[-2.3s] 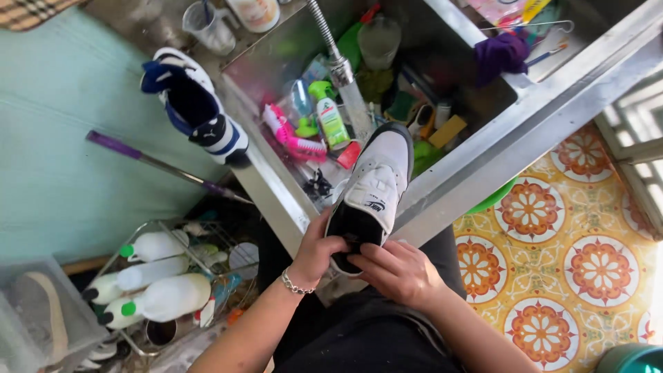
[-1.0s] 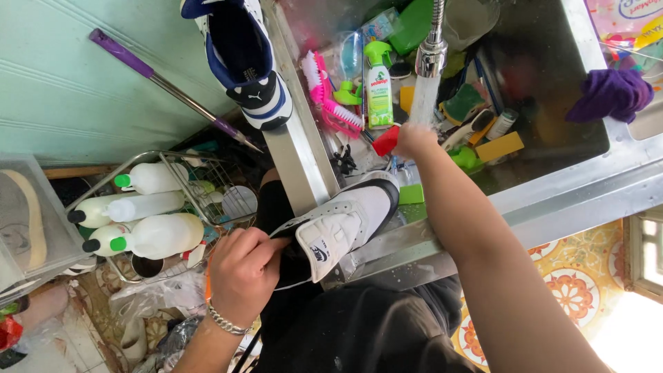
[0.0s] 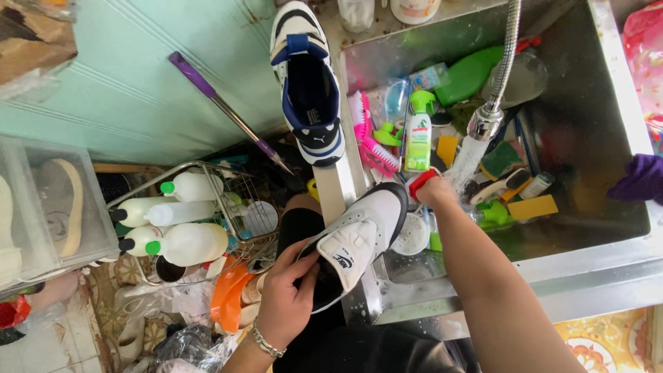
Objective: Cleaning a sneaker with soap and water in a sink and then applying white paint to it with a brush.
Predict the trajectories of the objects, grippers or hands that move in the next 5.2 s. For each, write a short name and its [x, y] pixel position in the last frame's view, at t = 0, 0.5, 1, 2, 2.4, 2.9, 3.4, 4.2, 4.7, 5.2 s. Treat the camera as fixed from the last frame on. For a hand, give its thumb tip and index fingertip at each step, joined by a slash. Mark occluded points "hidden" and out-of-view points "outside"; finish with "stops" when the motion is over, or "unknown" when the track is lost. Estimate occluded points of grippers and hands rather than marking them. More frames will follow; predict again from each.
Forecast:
white and black Nike sneaker: [357, 240] [358, 239] [358, 242] [354, 242] [362, 253] [365, 258] [368, 259] [367, 239] stops
blue paintbrush: outside outside outside [496, 230] [506, 267] [521, 277] [533, 276] [494, 87] outside [481, 20]
left hand: [312, 266]/[322, 251] [326, 293]/[350, 259] [342, 241]/[371, 233] [342, 259]/[366, 229] [372, 291]/[386, 250] [382, 301]/[391, 258] [390, 311]/[396, 261] [343, 237]/[371, 220] [338, 232]/[367, 217] [334, 231]/[362, 214]
right hand: [425, 193]/[428, 196] [412, 133]/[430, 109] outside [514, 224]/[535, 237] [513, 259]/[537, 272] [519, 266]/[547, 278] [529, 262]/[561, 274] [499, 76]/[520, 86] outside [475, 10]/[488, 19]

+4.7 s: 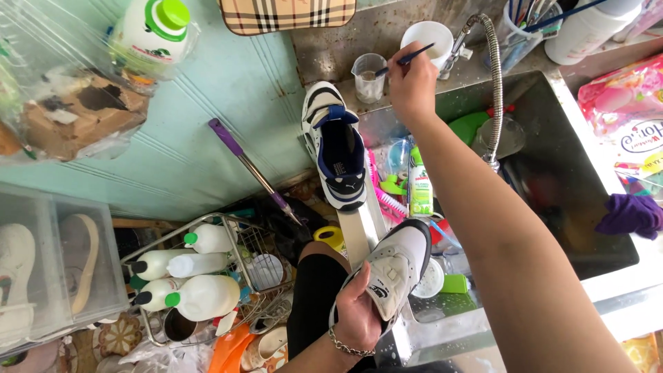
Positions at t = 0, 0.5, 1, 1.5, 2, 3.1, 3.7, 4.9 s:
blue paintbrush: [404, 59] [475, 89] [514, 265] [508, 277] [521, 291] [460, 91] [444, 65] [513, 323]
left hand: [367, 264]/[388, 251] [364, 262]/[385, 248] [360, 255]/[384, 243] [359, 251]/[384, 243] [360, 253]/[384, 242] [371, 257]/[391, 249] [372, 258]/[393, 248] [362, 245]/[379, 240]
right hand: [398, 62]/[396, 60] [469, 84]/[479, 89] [514, 255]/[533, 268] [498, 262]/[515, 274] [508, 274]/[528, 288] [446, 87]/[459, 87] [435, 58]/[444, 65] [509, 314]/[525, 327]

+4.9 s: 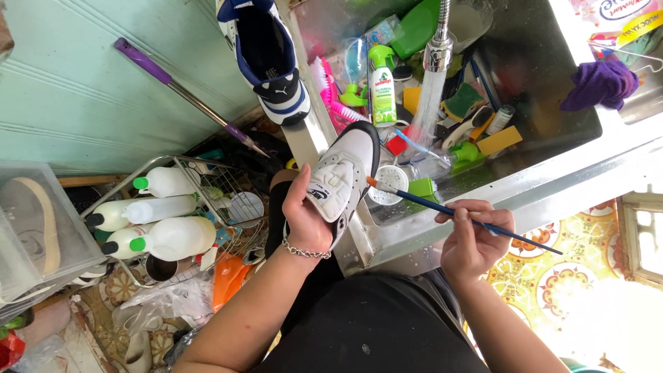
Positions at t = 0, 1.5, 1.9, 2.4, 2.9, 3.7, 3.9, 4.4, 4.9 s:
white and black Nike sneaker: [340, 178] [335, 190] [338, 191] [344, 201] [347, 201] [493, 182] [635, 160] [635, 148] [635, 140]
white and navy Puma sneaker: [263, 57] [263, 57] [263, 57] [263, 57] [263, 57] [263, 57] [263, 57] [263, 48] [374, 183]
blue paintbrush: [461, 216] outside [461, 9] [495, 198] [492, 208] [459, 131] stops
left hand: [305, 163]/[328, 157] [380, 241]/[367, 196] [394, 245]/[383, 181] [405, 257]/[394, 190] [403, 257]/[392, 196] [547, 236]/[514, 197] [426, 138]/[421, 110] [311, 118]/[290, 105] [350, 251]/[343, 249]
right hand: [463, 209]/[479, 218] outside outside/[493, 6] [504, 188]/[518, 196] [502, 199]/[518, 208] [531, 205]/[521, 211] [661, 220]/[648, 197] unknown

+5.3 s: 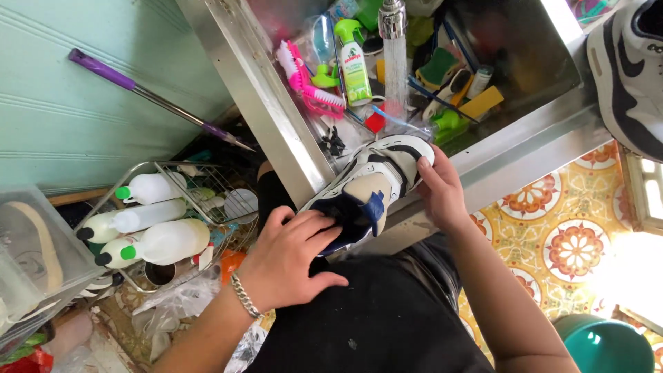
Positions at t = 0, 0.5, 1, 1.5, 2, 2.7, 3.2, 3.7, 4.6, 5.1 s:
white and navy Puma sneaker: [365, 195] [363, 190] [363, 182] [346, 179] [339, 176] [341, 174] [336, 173] [339, 177] [352, 171] [353, 171]
red scrub brush: [375, 121] [375, 121] [375, 121] [375, 121] [375, 121] [395, 90] [380, 114] [387, 124] [402, 143] [402, 139]
left hand: [350, 277]/[336, 232] [374, 173]/[380, 186] [350, 172]/[367, 177] [306, 173]/[334, 155] [293, 157]/[331, 141] [297, 158]/[352, 143] [317, 142]/[359, 144] [332, 137]/[375, 139] [348, 134]/[377, 134] [352, 132]/[376, 135]
right hand: [422, 156]/[415, 138] [418, 158]/[410, 145] [411, 153]/[406, 128] [438, 92]/[443, 79] [379, 119]/[370, 112] [391, 101]/[398, 89] [384, 126]/[383, 98] [384, 138]/[382, 114] [392, 153]/[397, 136] [399, 149]/[401, 131]

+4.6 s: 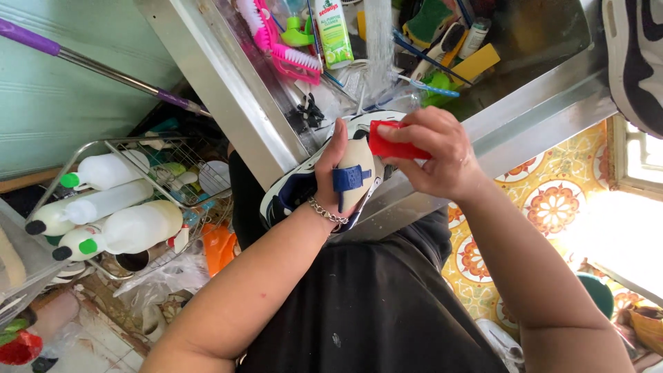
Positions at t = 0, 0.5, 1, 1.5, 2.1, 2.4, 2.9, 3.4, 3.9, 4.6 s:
red scrub brush: [398, 141] [396, 135] [413, 127] [454, 93] [394, 140] [390, 153] [469, 119] [433, 150] [431, 152] [428, 154]
left hand: [336, 129]/[369, 129] [340, 130]/[368, 135] [342, 130]/[371, 140] [340, 129]/[372, 121] [342, 126]/[388, 126] [347, 132]/[388, 136] [349, 149]/[365, 137] [366, 143]/[407, 138] [364, 141]/[394, 138] [361, 150]/[377, 146]
right hand: [386, 150]/[391, 131] [393, 145]/[396, 123] [397, 146]/[400, 125] [433, 111]/[438, 86] [387, 116]/[404, 122] [395, 114]/[408, 134] [448, 123]/[470, 100] [408, 138]/[437, 127] [410, 144]/[437, 127] [413, 146]/[439, 128]

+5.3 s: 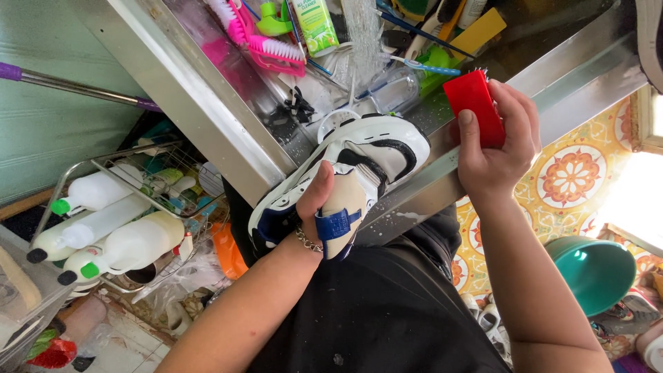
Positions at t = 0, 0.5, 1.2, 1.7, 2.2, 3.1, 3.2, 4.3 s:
white and navy Puma sneaker: [342, 178] [342, 181] [342, 183] [343, 188] [236, 174] [118, 107] stops
red scrub brush: [474, 108] [476, 111] [460, 76] [407, 51] [361, 29] [361, 29] [361, 29] hidden
left hand: [343, 144]/[376, 161] [332, 162]/[362, 174] [326, 165]/[359, 167] [355, 150]/[363, 166] [300, 135]/[275, 181] [52, 108]/outside [72, 125]/[20, 103] [321, 167]/[316, 141]
right hand: [464, 108]/[495, 84] [468, 110]/[500, 86] [448, 112]/[488, 76] [441, 114]/[460, 93] [429, 117]/[439, 104] outside outside outside

